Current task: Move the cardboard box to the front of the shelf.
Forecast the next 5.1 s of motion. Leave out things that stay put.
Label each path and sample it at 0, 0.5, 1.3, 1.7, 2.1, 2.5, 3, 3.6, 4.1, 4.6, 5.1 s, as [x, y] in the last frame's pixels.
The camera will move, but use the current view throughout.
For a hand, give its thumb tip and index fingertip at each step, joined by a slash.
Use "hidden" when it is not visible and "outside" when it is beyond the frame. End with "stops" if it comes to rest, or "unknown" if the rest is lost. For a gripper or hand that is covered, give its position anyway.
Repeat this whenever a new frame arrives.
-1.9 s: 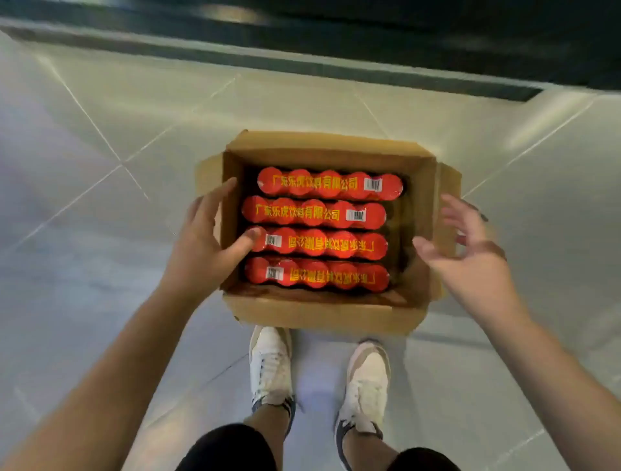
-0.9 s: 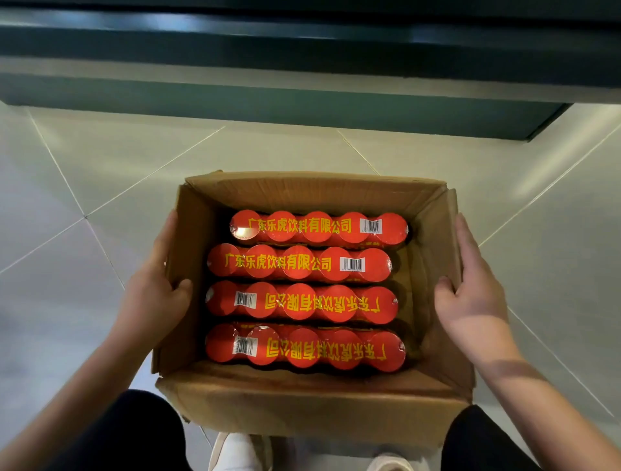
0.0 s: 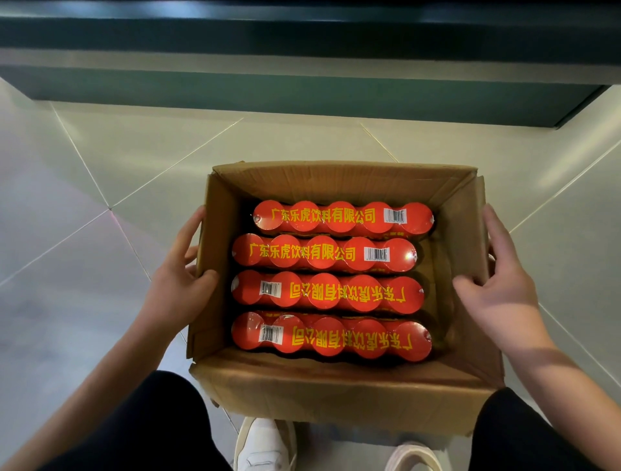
row of red canned drinks: [343, 218] [342, 217] [358, 207] [575, 84] hidden hidden hidden hidden hidden hidden hidden
row of red canned drinks: [324, 253] [323, 253] [333, 250] [448, 229] hidden hidden hidden hidden hidden hidden hidden
row of red canned drinks: [327, 291] [327, 292] [336, 293] [460, 361] hidden hidden hidden hidden hidden hidden hidden
left hand: [211, 267]/[207, 206] [207, 269]/[207, 209] [192, 277]/[196, 195] unknown
right hand: [454, 274]/[484, 205] [473, 274]/[489, 207] [534, 282]/[550, 201] unknown

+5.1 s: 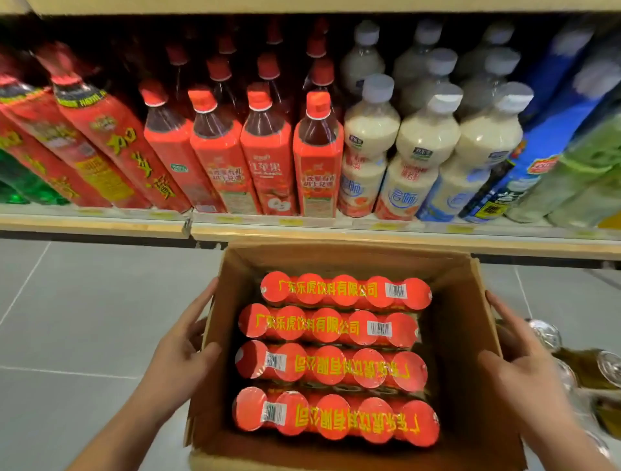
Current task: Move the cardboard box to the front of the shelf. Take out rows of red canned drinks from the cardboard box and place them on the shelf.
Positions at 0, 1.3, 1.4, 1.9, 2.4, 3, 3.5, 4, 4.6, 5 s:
row of red canned drinks: [345, 290] [349, 285] [349, 285] [351, 283] [351, 282] [350, 279] [360, 261] hidden hidden hidden
row of red canned drinks: [329, 325] [334, 314] [334, 314] [334, 314] [334, 314] [334, 314] [334, 314] [334, 314] hidden hidden
left hand: [222, 338]/[219, 281] [236, 301]/[222, 253] [247, 294]/[236, 249] [302, 278]/[281, 242] [294, 289]/[286, 261] [292, 284]/[281, 256] [293, 260]/[278, 231] unknown
right hand: [477, 362]/[481, 292] [458, 316]/[482, 269] [438, 309]/[463, 261] [392, 292]/[428, 261] [391, 298]/[424, 273] [399, 295]/[421, 273] [421, 274]/[444, 250] unknown

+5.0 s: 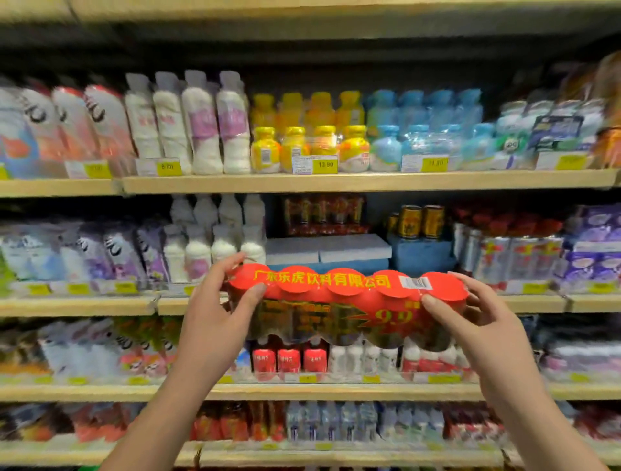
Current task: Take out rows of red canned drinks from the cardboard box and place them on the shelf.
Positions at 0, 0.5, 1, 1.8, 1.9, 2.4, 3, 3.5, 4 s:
row of red canned drinks: [347, 303] [331, 265] [333, 229] [332, 222] [331, 223] [331, 225] [332, 223] [322, 225] [322, 225]
left hand: [259, 283]/[249, 257] [263, 245]/[251, 224] [277, 212]/[268, 218] [284, 207]/[284, 215] [282, 208]/[286, 215] [287, 210]/[286, 215] [298, 215]/[282, 204] [299, 220]/[281, 217] [258, 243]/[247, 221]
right hand: [429, 300]/[444, 270] [394, 260]/[410, 240] [376, 218]/[386, 218] [362, 210]/[370, 202] [360, 209]/[370, 203] [361, 213]/[370, 207] [360, 218]/[379, 210] [346, 221]/[365, 207] [308, 260]/[333, 233]

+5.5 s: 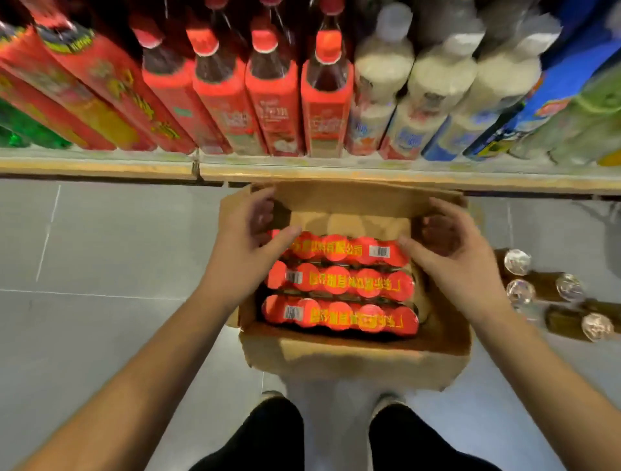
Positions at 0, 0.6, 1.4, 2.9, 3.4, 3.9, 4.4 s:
row of red canned drinks: [338, 249] [340, 249] [340, 248] outside hidden hidden hidden
left hand: [297, 227]/[276, 189] [300, 252]/[280, 217] [291, 257]/[279, 223] [239, 0]/outside unknown
right hand: [400, 240]/[426, 200] [383, 258]/[407, 226] [385, 263]/[404, 233] outside unknown

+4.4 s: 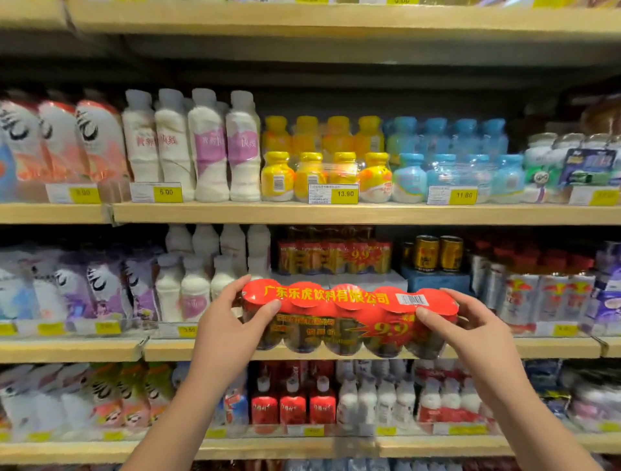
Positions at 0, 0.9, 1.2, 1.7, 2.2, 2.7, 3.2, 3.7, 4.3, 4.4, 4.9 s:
row of red canned drinks: [349, 316] [348, 261] [346, 258] [344, 259] [342, 262] [342, 263] [339, 263] [339, 263] [339, 263] hidden hidden
left hand: [278, 297]/[252, 270] [299, 244]/[287, 248] [294, 243]/[281, 249] [295, 244]/[281, 241] [294, 249]/[277, 241] [296, 250]/[275, 238] [309, 255]/[288, 251] [286, 292]/[265, 265] [251, 456]/[241, 414] outside/[240, 445] outside
right hand: [420, 313]/[436, 288] [394, 250]/[413, 244] [387, 247]/[402, 237] [381, 245]/[396, 237] [379, 250]/[394, 241] [380, 253]/[398, 245] [386, 262]/[399, 247] [365, 312]/[382, 285] outside/[345, 452] outside outside

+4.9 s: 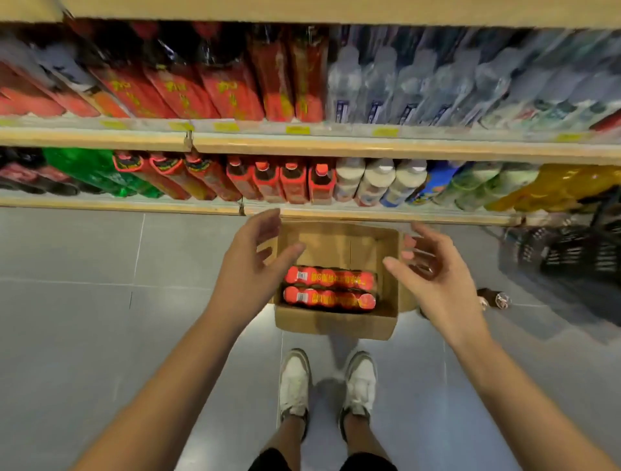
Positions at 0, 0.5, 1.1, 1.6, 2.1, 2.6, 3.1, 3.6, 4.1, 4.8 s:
row of red canned drinks: [330, 278] [330, 278] [330, 279] [330, 278] [333, 275] [334, 275] [342, 263] [382, 225] hidden hidden
left hand: [302, 241]/[280, 207] [309, 273]/[294, 257] [306, 277]/[296, 259] [300, 280]/[294, 261] [306, 281]/[298, 260] [305, 280]/[298, 262] [308, 267]/[300, 245] [296, 235]/[277, 185] unknown
right hand: [387, 264]/[408, 227] [361, 281]/[374, 258] [352, 287]/[364, 266] [356, 287]/[364, 269] [359, 285]/[369, 265] [359, 284]/[370, 265] [370, 272]/[384, 251] [457, 247]/[496, 201] unknown

